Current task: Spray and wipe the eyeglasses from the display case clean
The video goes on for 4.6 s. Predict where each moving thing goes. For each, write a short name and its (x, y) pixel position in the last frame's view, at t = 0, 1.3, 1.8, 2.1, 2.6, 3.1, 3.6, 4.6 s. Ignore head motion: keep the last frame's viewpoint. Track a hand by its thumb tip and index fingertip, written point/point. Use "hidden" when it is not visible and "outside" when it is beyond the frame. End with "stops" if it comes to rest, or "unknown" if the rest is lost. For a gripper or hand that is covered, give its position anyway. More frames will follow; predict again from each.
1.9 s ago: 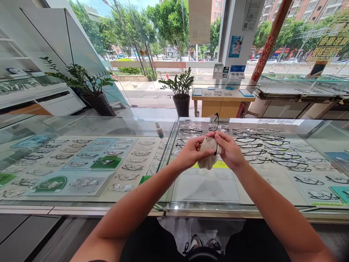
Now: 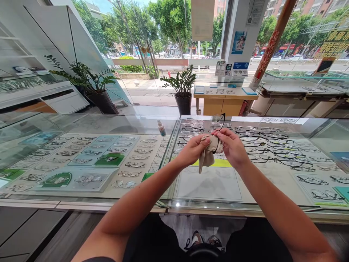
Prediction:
black half-rim eyeglasses: (216, 133) (215, 134) (216, 135) (218, 134) (216, 136) (227, 131) (231, 126) (219, 141)
beige cleaning cloth: (208, 152) (204, 150) (207, 151) (207, 153) (205, 153) (203, 145) (210, 160) (211, 173)
left hand: (213, 139)/(214, 145) (216, 143)/(213, 145) (212, 137)/(212, 145) (217, 147)/(216, 144) (211, 136)/(211, 144) (202, 127)/(203, 138) (216, 142)/(214, 152) (217, 151)/(210, 127)
right hand: (218, 133)/(218, 135) (215, 136)/(216, 139) (216, 135)/(216, 137) (218, 133)/(218, 136) (213, 137)/(213, 140) (228, 128)/(230, 130) (231, 128)/(231, 129) (223, 147)/(224, 150)

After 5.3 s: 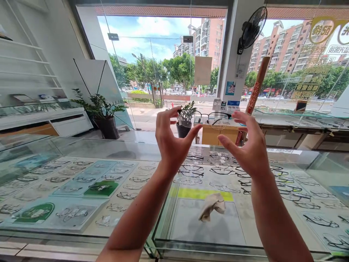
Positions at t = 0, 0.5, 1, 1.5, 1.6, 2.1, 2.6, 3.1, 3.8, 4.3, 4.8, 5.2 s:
black half-rim eyeglasses: (208, 118) (210, 120) stops
left hand: (202, 125)/(182, 108) (205, 128)/(187, 116) (206, 129)/(194, 116) (205, 130)/(195, 118) (205, 130)/(195, 118) (207, 131)/(194, 120) stops
right hand: (219, 136)/(233, 112) (218, 133)/(227, 120) (222, 132)/(230, 120) (223, 130)/(232, 120) (224, 130)/(232, 119) (224, 131)/(231, 120) (224, 133)/(230, 123) (223, 134)/(229, 124) (223, 134)/(229, 125) (223, 132)/(231, 123) (223, 131)/(233, 120) (223, 132)/(229, 122)

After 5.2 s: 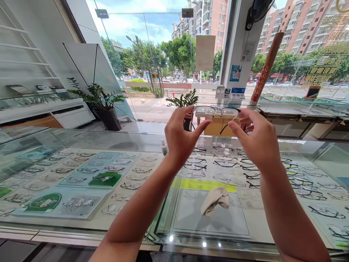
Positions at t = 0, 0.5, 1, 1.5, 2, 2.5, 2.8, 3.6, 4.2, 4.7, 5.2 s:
black half-rim eyeglasses: (218, 111) (213, 109) (213, 110) (213, 110) (213, 111) (216, 113) (217, 113) (223, 126) (221, 130) (225, 125) (219, 128)
left hand: (212, 122)/(195, 108) (205, 121)/(191, 103) (206, 120)/(192, 106) (206, 120)/(193, 106) (207, 121)/(194, 106) (210, 123)/(197, 107) (211, 124)/(198, 109) (221, 136)/(214, 116) (220, 137)/(216, 114) (213, 125)/(209, 121) (224, 131)/(218, 135)
right hand: (230, 124)/(237, 111) (223, 122)/(235, 110) (225, 122)/(234, 111) (225, 122)/(235, 109) (242, 112)/(235, 108) (242, 110)/(235, 109) (245, 109)/(235, 109) (228, 127)/(228, 130) (223, 133)/(223, 135) (223, 125)/(224, 128) (220, 131)/(218, 135)

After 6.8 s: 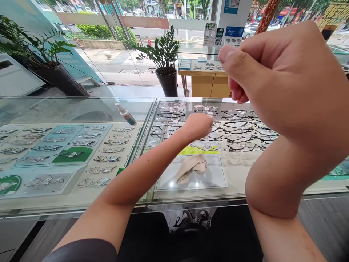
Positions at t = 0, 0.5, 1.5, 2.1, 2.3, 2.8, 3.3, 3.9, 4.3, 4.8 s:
black half-rim eyeglasses: hidden hidden (183, 28) (180, 36) (184, 38) (186, 43) (181, 43) (156, 66) (145, 62) (146, 63)
left hand: (210, 128)/(207, 129) (208, 125)/(207, 128) (175, 33)/(173, 53) (182, 37)/(177, 51) (186, 42)/(182, 54) (190, 51)/(184, 58) (185, 45)/(182, 52) (159, 65)/(154, 73) (149, 68)/(147, 77) (151, 70)/(152, 81)
right hand: (218, 51)/(237, 97) (224, 45)/(236, 86) (215, 84)/(224, 44) (218, 71)/(227, 50) (215, 69)/(229, 50) (211, 55)/(230, 48) (180, 61)/(190, 61) (220, 54)/(218, 56) (243, 13)/(235, 25) (164, 74)/(180, 103)

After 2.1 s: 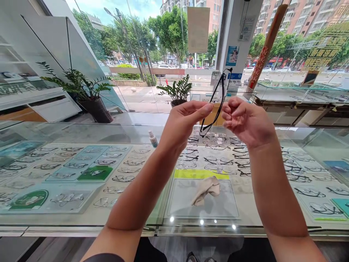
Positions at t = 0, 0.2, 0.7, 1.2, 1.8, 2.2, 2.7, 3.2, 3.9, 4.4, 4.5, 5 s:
black half-rim eyeglasses: (214, 104) (216, 104) (215, 104) (213, 105) (195, 113) (193, 113) (193, 113) (196, 114) (194, 113) (187, 106) (185, 105) (175, 98)
left hand: (217, 106)/(211, 109) (218, 107)/(213, 109) (218, 109)/(212, 109) (216, 107)/(211, 107) (201, 115)/(194, 117) (196, 116)/(190, 119) (197, 118)/(193, 121) (200, 120)/(195, 122) (199, 118)/(193, 120) (193, 110)/(187, 112) (191, 108)/(186, 110) (181, 99)/(176, 104)
right hand: (233, 117)/(237, 107) (231, 116)/(238, 107) (229, 110)/(238, 106) (213, 114)/(216, 111) (232, 106)/(230, 106) (245, 98)/(241, 102) (205, 120)/(212, 135) (202, 123)/(209, 137) (199, 126)/(194, 129) (202, 121)/(198, 126) (203, 120)/(199, 125) (205, 118)/(200, 120)

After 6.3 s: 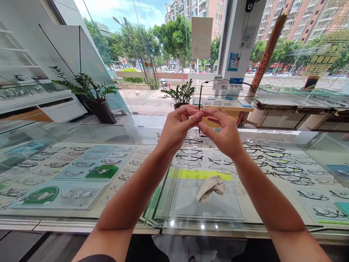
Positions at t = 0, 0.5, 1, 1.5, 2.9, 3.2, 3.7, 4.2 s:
black half-rim eyeglasses: (200, 108) (207, 136) (212, 141) (215, 139) (208, 143) (210, 142) (213, 141) (217, 138)
small spray bottle: hidden (156, 143) (156, 143) (160, 139) (190, 162) (186, 160) (156, 142) (156, 143)
left hand: (207, 116)/(197, 119) (208, 139)/(208, 139) (163, 135)/(155, 131) (169, 135)/(168, 136) (198, 148)/(195, 164) (190, 144)/(192, 158) (164, 138)/(163, 139) (163, 143)/(162, 140)
right hand: (198, 126)/(197, 115) (205, 146)/(204, 137) (210, 148)/(208, 143) (214, 142)/(212, 144) (208, 144)/(206, 146) (209, 143)/(207, 145) (215, 140)/(212, 143) (219, 137)/(216, 140)

